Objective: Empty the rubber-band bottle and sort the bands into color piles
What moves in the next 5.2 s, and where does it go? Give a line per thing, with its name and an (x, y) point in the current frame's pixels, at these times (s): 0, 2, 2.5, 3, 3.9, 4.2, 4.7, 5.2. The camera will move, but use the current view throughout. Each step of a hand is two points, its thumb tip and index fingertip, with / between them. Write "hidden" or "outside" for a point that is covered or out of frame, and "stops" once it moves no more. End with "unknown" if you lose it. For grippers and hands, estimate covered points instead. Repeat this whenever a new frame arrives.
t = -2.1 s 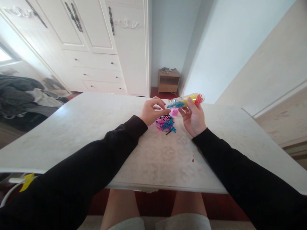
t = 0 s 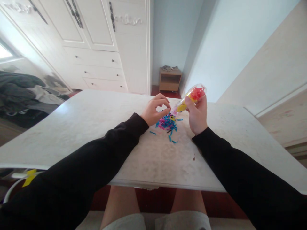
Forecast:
clear plastic bottle: (192, 98) (196, 96) (196, 98) (186, 104) (191, 99) (189, 100) stops
left hand: (170, 110)/(170, 111) (170, 110)/(169, 109) (169, 110)/(168, 110) (169, 110)/(168, 110) (175, 115)/(179, 104) (175, 112)/(178, 107) (175, 114)/(178, 103) (174, 111)/(174, 107)
right hand: (185, 97)/(191, 93) (182, 103)/(191, 96) (184, 103)/(195, 94) (182, 104)/(193, 92) (190, 97)/(194, 98) (188, 97)/(191, 100) (189, 94)/(190, 100) (190, 93)/(189, 100)

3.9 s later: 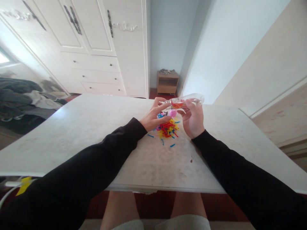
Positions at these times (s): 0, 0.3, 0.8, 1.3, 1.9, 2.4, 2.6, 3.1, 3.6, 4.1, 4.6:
left hand: (171, 118)/(175, 107) (172, 115)/(174, 110) (172, 116)/(174, 106) (171, 114)/(171, 110) (171, 115)/(176, 109) (170, 115)/(166, 111) (171, 115)/(165, 112) (165, 109)/(164, 113) (163, 109)/(160, 112) (166, 112)/(168, 113) (172, 114)/(176, 109)
right hand: (185, 100)/(189, 101) (183, 100)/(187, 103) (184, 98)/(185, 103) (185, 97)/(185, 103) (179, 101)/(181, 104) (180, 100)/(182, 104) (182, 98)/(185, 104) (180, 101)/(190, 99) (178, 106)/(188, 99) (189, 96)/(192, 100) (185, 97)/(186, 104)

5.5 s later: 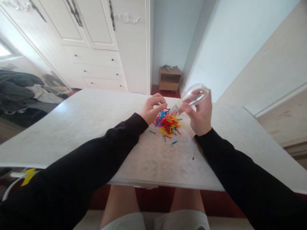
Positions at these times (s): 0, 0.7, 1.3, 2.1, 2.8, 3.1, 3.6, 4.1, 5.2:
clear plastic bottle: (191, 97) (190, 97) (187, 98) (184, 98) (188, 97) (188, 96) (201, 94) (194, 98) (206, 87)
left hand: (167, 105)/(165, 110) (175, 114)/(181, 106) (173, 110)/(175, 106) (174, 108)/(169, 108) (174, 108)/(170, 108) (175, 110)/(171, 109) (169, 115)/(164, 119) (174, 144)/(182, 127) (170, 130)/(176, 118)
right hand: (179, 105)/(188, 96) (194, 90)/(190, 99) (189, 92)/(187, 100) (186, 92)/(184, 101) (190, 91)/(189, 100) (189, 93)/(189, 101) (201, 89)/(201, 92) (194, 94)/(199, 94) (207, 87)/(217, 86)

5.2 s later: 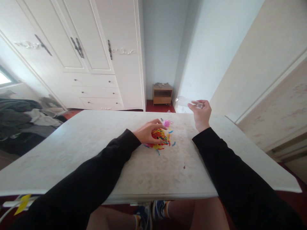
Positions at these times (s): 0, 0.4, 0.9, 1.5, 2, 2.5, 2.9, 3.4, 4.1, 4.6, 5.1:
clear plastic bottle: (188, 103) (190, 107) (186, 112) stops
pile of colorful rubber bands: (159, 137) (161, 138) (157, 137) (160, 139) (154, 132) (155, 136) (153, 134) (128, 125) (103, 135) (106, 135) (106, 133)
left hand: (163, 142)/(167, 131) (162, 150)/(167, 134) (163, 134)/(163, 134) (161, 150)/(166, 137) (159, 133)/(159, 130) (156, 147)/(161, 132) (155, 140)/(158, 137) (135, 127)/(133, 125) (108, 124)/(105, 124) (110, 131)/(110, 130) (109, 136)/(110, 130)
right hand: (188, 103)/(197, 102) (189, 106)/(199, 101) (183, 114)/(188, 106) (187, 108)/(195, 100) (168, 126)/(164, 123) (168, 125)/(166, 121) (166, 127)/(165, 122) (166, 126)/(162, 120) (165, 126)/(162, 119) (166, 124)/(162, 125) (167, 125)/(162, 126)

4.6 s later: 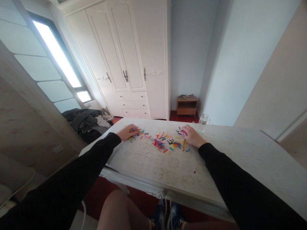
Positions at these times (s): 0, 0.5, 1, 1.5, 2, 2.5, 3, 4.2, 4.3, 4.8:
left hand: (139, 132)/(138, 132) (138, 136)/(139, 132) (135, 129)/(136, 128) (134, 128)/(134, 128) (136, 136)/(136, 131) (143, 134)/(144, 129) (181, 155)/(183, 144) (178, 146)/(180, 139) (170, 142)/(172, 137) (164, 141)/(165, 134)

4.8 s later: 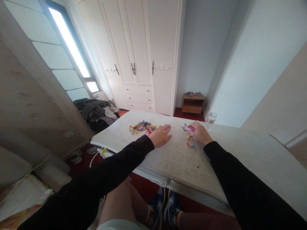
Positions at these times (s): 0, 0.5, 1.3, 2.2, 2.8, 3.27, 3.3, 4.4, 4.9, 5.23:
pink bottle cap: (191, 128) (191, 128) (191, 128) (190, 129) (198, 120) (197, 121) (197, 122) stops
left hand: (170, 136)/(171, 129) (159, 134)/(161, 130) (163, 133)/(164, 126) (157, 125)/(160, 125) (167, 130)/(169, 127) (187, 130)/(189, 127) (187, 129)/(189, 128) (192, 135)/(194, 136) (191, 140)/(196, 137) (191, 139)/(194, 139)
right hand: (190, 129)/(187, 128) (190, 129)/(187, 128) (189, 130)/(186, 129) (188, 130)/(186, 129) (195, 121)/(193, 119) (194, 122)/(194, 120) stops

